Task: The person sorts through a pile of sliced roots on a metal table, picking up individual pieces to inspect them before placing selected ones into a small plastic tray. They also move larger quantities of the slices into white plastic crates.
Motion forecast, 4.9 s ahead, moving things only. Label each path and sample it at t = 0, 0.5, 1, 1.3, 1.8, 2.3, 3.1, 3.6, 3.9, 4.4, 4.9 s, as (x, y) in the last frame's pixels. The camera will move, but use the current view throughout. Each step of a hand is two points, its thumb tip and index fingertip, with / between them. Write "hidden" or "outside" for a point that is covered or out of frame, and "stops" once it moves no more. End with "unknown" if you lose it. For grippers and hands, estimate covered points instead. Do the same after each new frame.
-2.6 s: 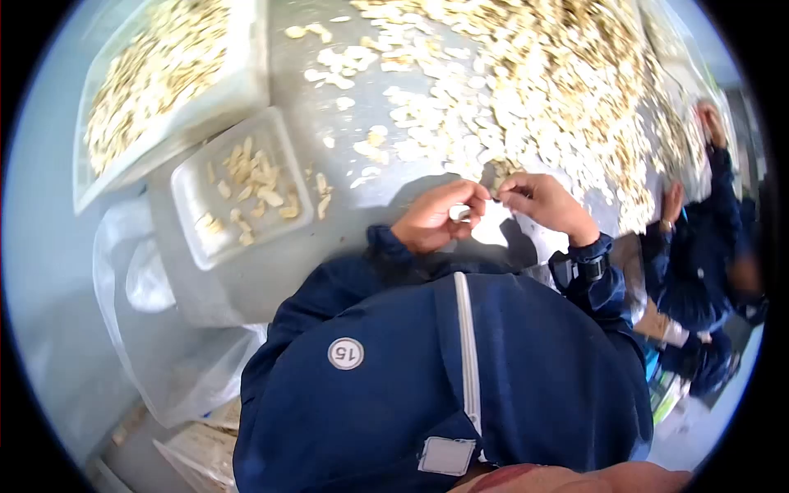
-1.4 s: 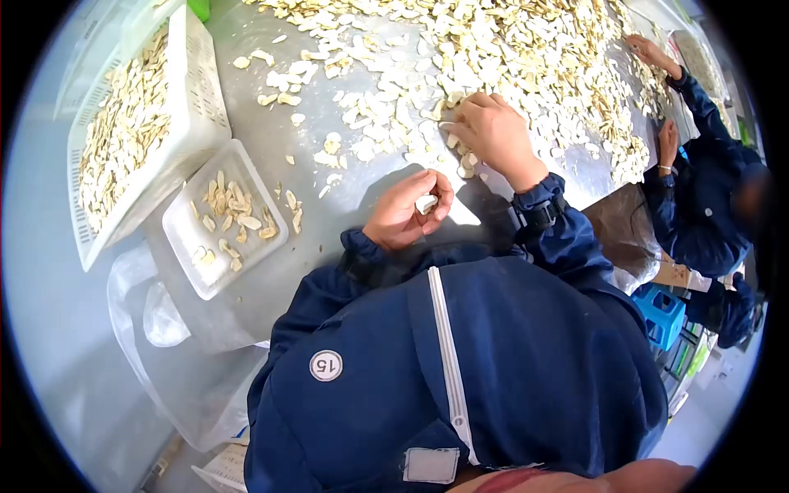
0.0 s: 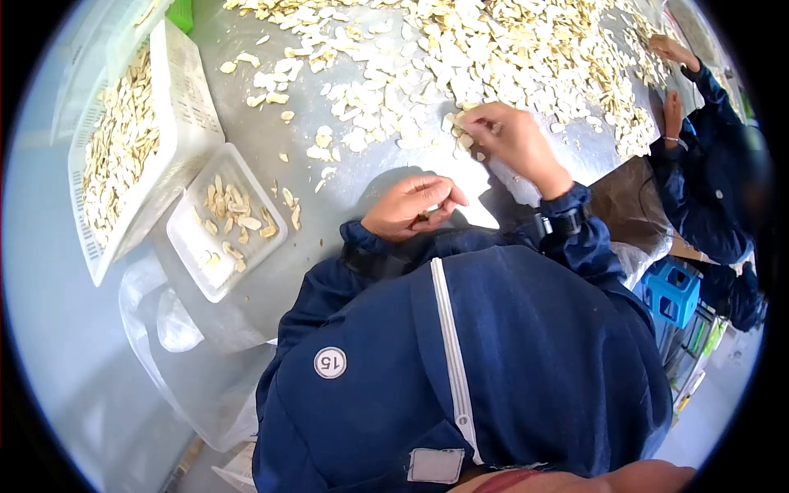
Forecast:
handful of pale root slices: (430, 210) (434, 200) (439, 208) (437, 202) (435, 212) (437, 208) (431, 199) (425, 192) (427, 196) (426, 188) (424, 185)
left hand: (444, 182)/(460, 206) (440, 165)/(459, 189) (446, 176)/(466, 206) (440, 165)/(469, 187) (452, 195)/(461, 200) (451, 188)/(466, 196) (437, 165)/(461, 180) (415, 151)/(449, 158) (437, 174)/(453, 166) (422, 156)/(449, 160) (415, 153)/(444, 156)
right hand: (470, 129)/(467, 120) (483, 137)/(480, 130) (458, 155)/(457, 143) (506, 125)/(505, 114) (481, 137)/(469, 112) (489, 99)/(486, 87) (465, 123)/(466, 105) (501, 107)/(491, 93) (525, 82)/(509, 69) (497, 83)/(485, 77) (464, 80)/(457, 65)

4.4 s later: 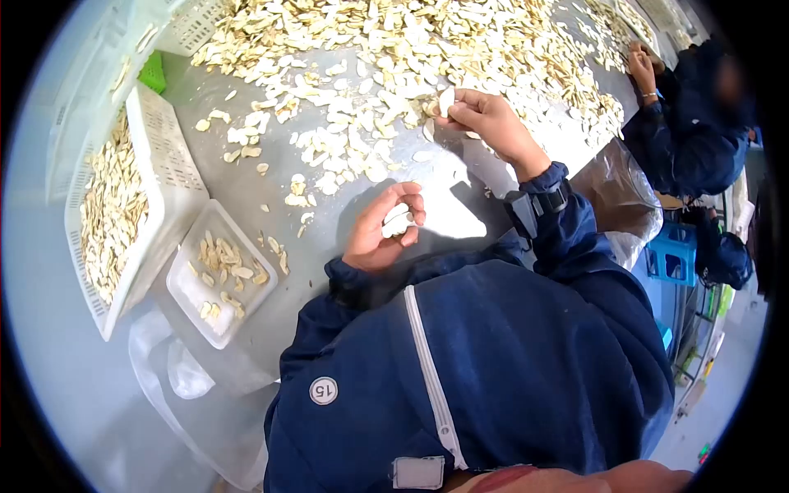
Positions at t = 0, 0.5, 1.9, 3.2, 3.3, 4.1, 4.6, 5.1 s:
long pale root slice: hidden hidden (445, 129) (441, 173) (454, 163) (189, 74) hidden hidden
right hand: (450, 106)/(440, 101) (419, 109)/(410, 96) (453, 139)/(434, 126) (449, 176)/(455, 168) (465, 166)/(465, 158) (194, 61)/(199, 61) (411, 152)/(400, 132) (401, 149)/(388, 129)

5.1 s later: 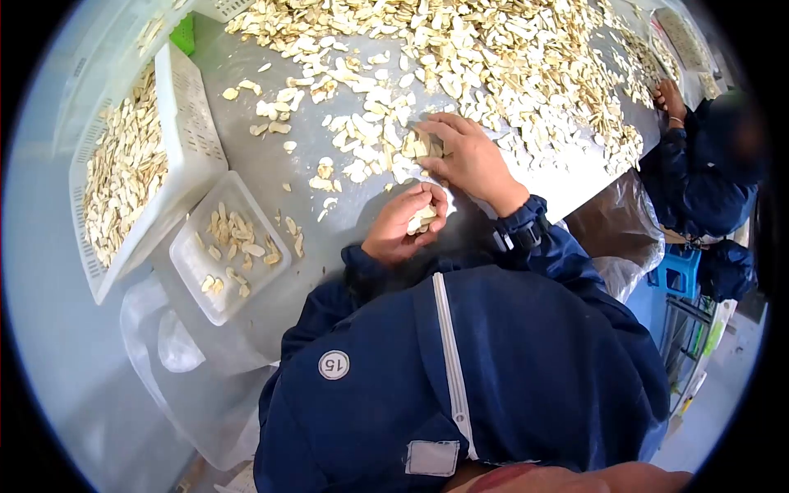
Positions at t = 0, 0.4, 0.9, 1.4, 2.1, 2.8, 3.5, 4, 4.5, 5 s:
handful of pale root slices: (422, 219) (423, 220) (439, 233) (434, 236) (426, 241) (424, 241) (424, 234) (423, 229) (419, 219) (417, 220)
left hand: (427, 193)/(440, 199) (429, 191)/(441, 198) (451, 211)/(463, 213) (499, 232)/(492, 220) (448, 218)/(462, 214) (442, 218)/(460, 219) (439, 208)/(455, 214) (435, 204)/(450, 208) (412, 181)/(446, 196) (419, 189)/(433, 194)
right hand: (437, 148)/(428, 127) (444, 143)/(440, 125) (458, 111)/(465, 95) (443, 104)/(430, 83) (422, 121)/(421, 112) (429, 108)/(433, 102) (452, 128)/(439, 116) (407, 108)/(406, 101) (440, 107)/(444, 100) (404, 119)/(409, 110)

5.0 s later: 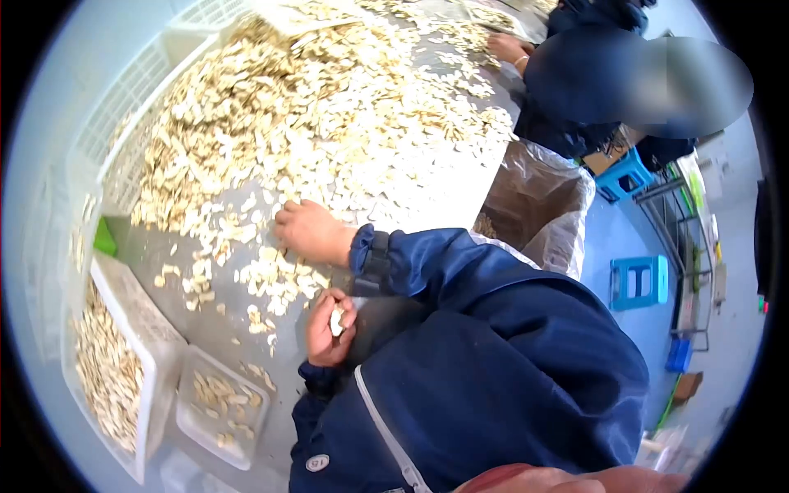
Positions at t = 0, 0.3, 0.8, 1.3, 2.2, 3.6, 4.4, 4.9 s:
handful of pale root slices: (337, 320) (338, 319) (340, 319) (351, 312) stops
left hand: (324, 295)/(337, 294) (326, 295)/(338, 292) (329, 298)/(339, 289) (340, 290)/(355, 283) stops
right hand: (288, 245)/(288, 236) (322, 224)/(321, 215) (354, 224)/(348, 220) (409, 195)/(396, 185) (391, 296)/(375, 285) (306, 172)/(304, 147) (346, 190)/(328, 188) (301, 211)/(298, 203)

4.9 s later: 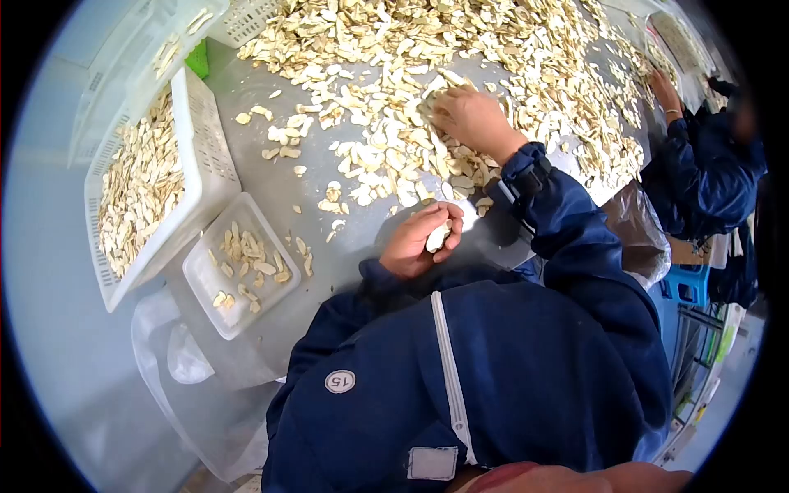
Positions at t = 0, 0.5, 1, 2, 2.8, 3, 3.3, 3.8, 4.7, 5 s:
handful of pale root slices: (438, 237) (439, 237) (429, 237) (411, 235) (402, 234) (403, 235) (406, 232) (403, 237) (410, 245) (409, 245)
narrow white root slice: hidden hidden hidden (423, 201) (363, 191) (342, 213) (194, 77) hidden hidden hidden
left hand: (444, 209)/(457, 216) (445, 209)/(458, 217) (434, 209)/(448, 206) (407, 201)/(420, 206) (398, 205)/(411, 202) (405, 206)/(418, 201) (404, 206)/(420, 197) (406, 209)/(420, 204) (416, 216)/(430, 216) (416, 217)/(429, 217)
right hand: (438, 120)/(438, 111) (461, 82)/(458, 73) (464, 134)/(452, 114) (440, 180)/(432, 154) (374, 190)/(373, 182) (349, 207)/(346, 195) (215, 75)/(222, 61) (495, 168)/(492, 160) (469, 184)/(468, 175) (487, 166)/(489, 159)

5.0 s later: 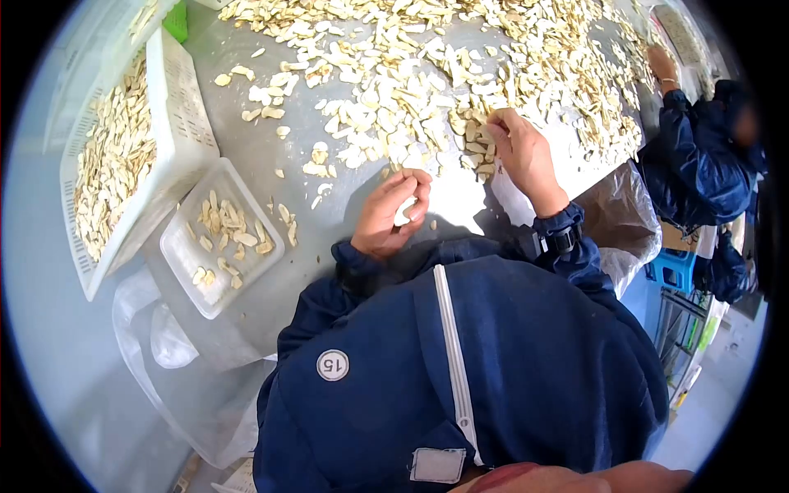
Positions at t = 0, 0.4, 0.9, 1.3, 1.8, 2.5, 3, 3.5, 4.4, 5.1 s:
left hand: (412, 181)/(426, 181) (401, 165)/(430, 171) (413, 180)/(429, 181) (406, 175)/(420, 180) (407, 177)/(422, 179) (423, 196)/(433, 193) (410, 183)/(429, 185) (408, 174)/(424, 180) (406, 172)/(421, 178) (401, 169)/(423, 176)
right hand: (489, 130)/(490, 122) (451, 167)/(440, 150) (511, 120)/(505, 105) (512, 117)/(506, 105) (531, 114)/(528, 99) (491, 104)/(493, 95) (415, 146)/(411, 137) (424, 90)/(419, 80) (427, 107)/(428, 99) (432, 109)/(431, 97)

